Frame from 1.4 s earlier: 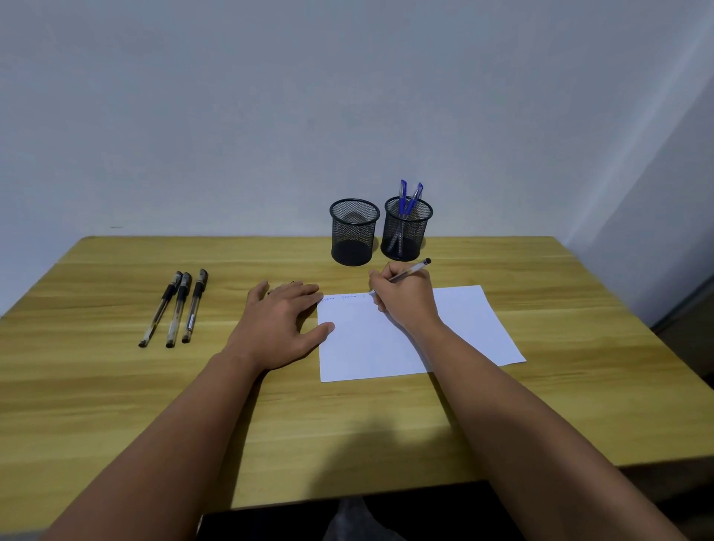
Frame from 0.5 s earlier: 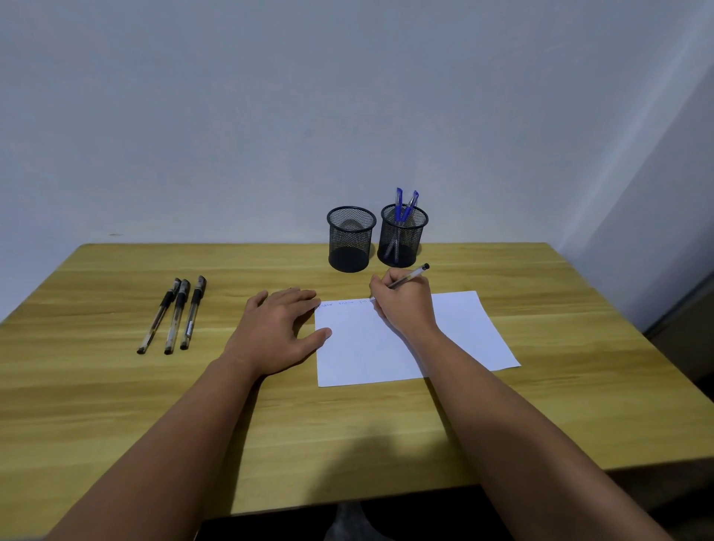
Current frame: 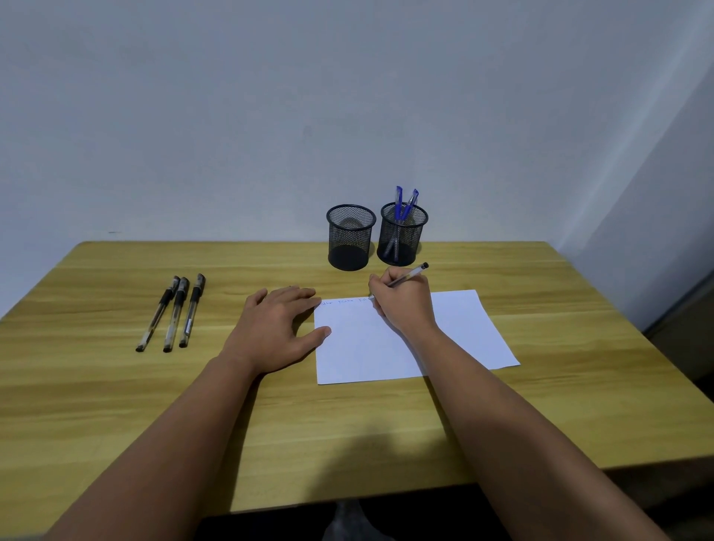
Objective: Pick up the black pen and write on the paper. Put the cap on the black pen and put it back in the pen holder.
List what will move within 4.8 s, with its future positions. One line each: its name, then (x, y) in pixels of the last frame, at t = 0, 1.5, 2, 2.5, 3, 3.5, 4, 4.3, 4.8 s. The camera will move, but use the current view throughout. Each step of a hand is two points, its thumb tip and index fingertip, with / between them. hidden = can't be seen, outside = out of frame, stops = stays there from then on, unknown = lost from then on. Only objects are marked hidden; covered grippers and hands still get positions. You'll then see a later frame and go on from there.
black gel pen: (400, 280) (400, 279) (418, 271) (409, 260) (374, 275) (356, 278) (354, 268) (362, 262) (384, 171)
pen cap with black clip: hidden hidden hidden (280, 293) (282, 298) (307, 284) (328, 255) (339, 248) (386, 133)
left hand: (325, 327)/(320, 298) (325, 328)/(320, 299) (325, 328)/(320, 299) (288, 299)/(276, 282) (273, 293)/(274, 292) (296, 286)/(300, 285) (318, 246)/(323, 238) (330, 238)/(337, 230) (354, 239)/(317, 209)
right hand: (374, 280)/(387, 298) (380, 282)/(388, 299) (388, 272)/(394, 285) (393, 246)/(380, 255) (369, 268)/(363, 273) (360, 276)/(361, 281) (360, 278)/(358, 273) (368, 270)/(364, 268) (378, 177)/(384, 181)

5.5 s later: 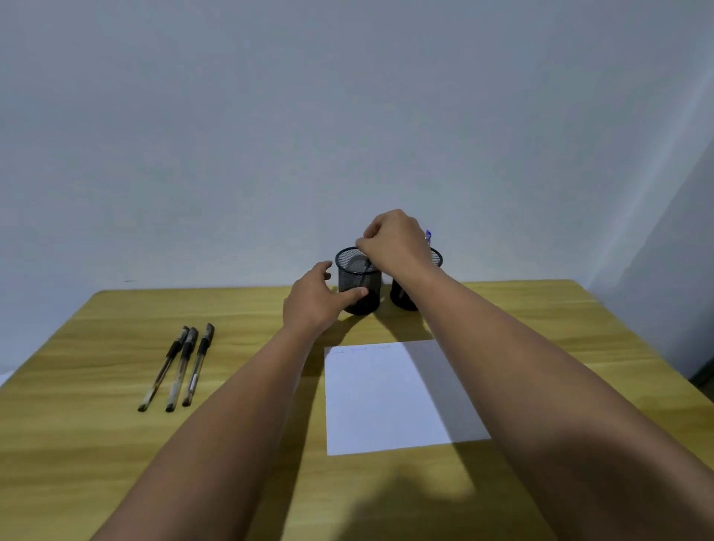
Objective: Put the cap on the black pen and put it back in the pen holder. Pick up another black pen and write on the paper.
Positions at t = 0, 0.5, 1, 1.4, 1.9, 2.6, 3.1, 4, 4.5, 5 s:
black gel pen: (199, 365) (199, 365) (216, 350) (273, 316) (388, 305) (465, 299) (441, 318) (433, 332) stops
pen cap with black clip: (385, 220) (379, 248) stops
pen cap with black clip: (209, 332) (209, 332) (205, 334) (242, 311) (356, 317) (270, 338) hidden hidden hidden hidden
left hand: (367, 286)/(332, 262) (196, 320)/(200, 304) (190, 339)/(199, 332) (240, 322)/(244, 305) (358, 331)/(354, 347) (268, 348)/(259, 348) (345, 391)/(332, 343) (340, 391)/(329, 348) stops
right hand: (363, 244)/(364, 243) (244, 321)/(242, 327) (220, 357)/(232, 356) (283, 318)/(288, 324) (385, 290)/(376, 308) (446, 286)/(456, 300) (414, 305)/(411, 323) (401, 327)/(410, 349) stops

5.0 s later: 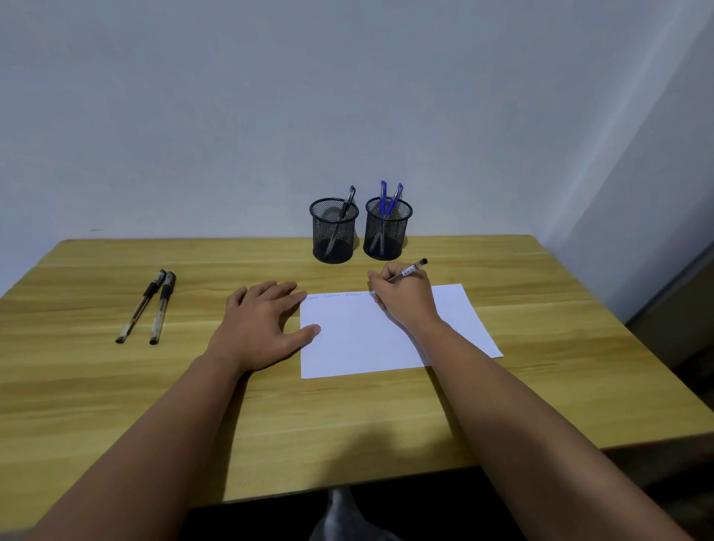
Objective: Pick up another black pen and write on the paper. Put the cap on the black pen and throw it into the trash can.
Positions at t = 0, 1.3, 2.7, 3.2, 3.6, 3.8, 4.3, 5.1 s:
black gel pen: (399, 276) (402, 272) (405, 270) (410, 267) (415, 263) (413, 260) (366, 265) (338, 275)
pen cap with black clip: hidden hidden hidden hidden hidden hidden (262, 296) (287, 276)
left hand: (314, 326)/(305, 293) (314, 327)/(305, 292) (314, 327)/(305, 292) (314, 326)/(305, 292) (314, 326)/(305, 292) (316, 327)/(305, 288) (254, 302)/(252, 293) (275, 280)/(280, 277)
right hand: (373, 274)/(381, 294) (378, 277)/(383, 293) (387, 275)/(392, 290) (393, 274)/(399, 286) (388, 267)/(396, 278) (380, 254)/(388, 275) (346, 254)/(349, 265) (331, 268)/(331, 274)

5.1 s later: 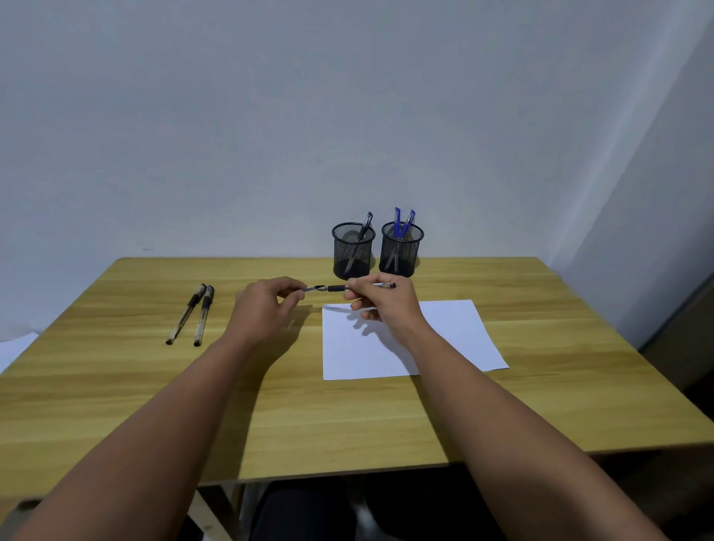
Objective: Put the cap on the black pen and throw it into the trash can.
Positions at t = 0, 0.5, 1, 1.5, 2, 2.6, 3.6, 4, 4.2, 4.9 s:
black gel pen: (357, 288) (359, 287) (360, 293) (355, 300) (366, 304) (614, 328) hidden hidden hidden hidden
pen cap with black clip: (312, 289) (322, 287) (331, 289) (331, 286) (343, 291) (594, 299) hidden hidden hidden hidden
left hand: (302, 292)/(307, 290) (314, 287)/(319, 284) (321, 283)/(324, 280) (323, 276)/(326, 277) (334, 282)/(338, 285) (549, 346)/(533, 321) (656, 412)/(626, 379) (654, 406)/(613, 391) (615, 368)/(586, 343) (222, 289)/(225, 278)
right hand: (351, 282)/(351, 287) (354, 287)/(353, 288) (361, 296)/(358, 295) (358, 306)/(355, 307) (369, 308)/(364, 310) (613, 333)/(601, 341) (701, 530)/(707, 538) outside (704, 371)/(689, 377) (274, 294)/(274, 303)

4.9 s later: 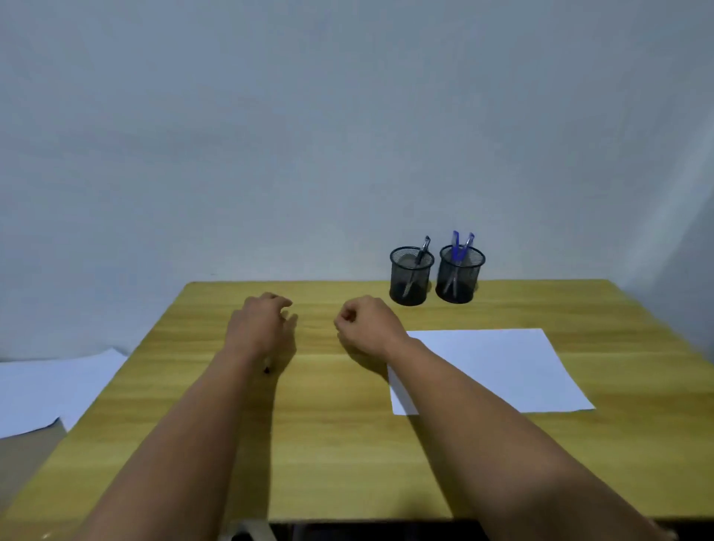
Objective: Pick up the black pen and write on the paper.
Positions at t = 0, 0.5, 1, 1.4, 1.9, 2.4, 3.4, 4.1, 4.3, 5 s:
black gel pen: hidden (282, 330) (363, 317) (454, 289) (506, 300) (526, 305) (489, 321) stops
pen cap with black clip: hidden (266, 311) (332, 314) (422, 305) (424, 341) (355, 338) hidden hidden hidden hidden
left hand: (289, 316)/(291, 304) (261, 323)/(266, 314) (326, 313)/(323, 310) (418, 300)/(412, 305) (416, 330)/(406, 365) (351, 339)/(341, 331) (400, 364)/(391, 333) stops
right hand: (339, 322)/(339, 330) (283, 339)/(296, 334) (373, 316)/(374, 320) (437, 275)/(434, 289) (496, 288)/(486, 294) (500, 295)/(497, 303) (456, 316)/(464, 332) (456, 317)/(468, 338) (454, 317)/(465, 337) (462, 315)/(471, 335)

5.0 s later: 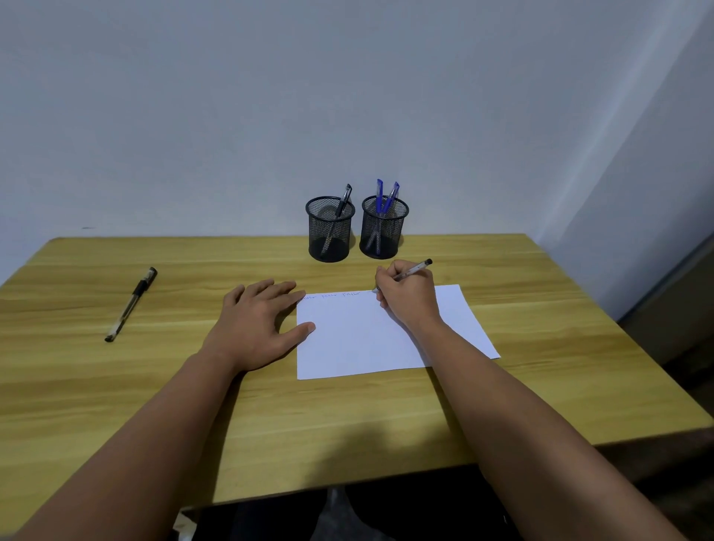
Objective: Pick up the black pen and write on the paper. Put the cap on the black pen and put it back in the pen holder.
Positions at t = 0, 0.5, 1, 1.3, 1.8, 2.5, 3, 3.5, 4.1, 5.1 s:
black gel pen: (404, 274) (406, 273) (404, 274) (404, 274) (406, 273) (408, 270) (431, 267) (426, 256) (353, 276) (334, 273)
pen cap with black clip: hidden hidden hidden hidden hidden hidden hidden hidden (268, 298) (308, 258)
left hand: (309, 324)/(303, 292) (308, 324)/(303, 292) (309, 323)/(303, 291) (309, 324)/(303, 292) (309, 323)/(303, 291) (309, 324)/(303, 291) (309, 324)/(303, 291) (293, 306)/(281, 275) (260, 298)/(265, 295) (297, 252)/(300, 243)
right hand: (381, 270)/(389, 291) (376, 272)/(388, 291) (376, 276)/(387, 294) (378, 273)/(388, 294) (382, 273)/(391, 293) (389, 276)/(400, 289) (401, 261)/(400, 275) (386, 241)/(400, 266) (350, 273)/(349, 278) (333, 280)/(331, 276)

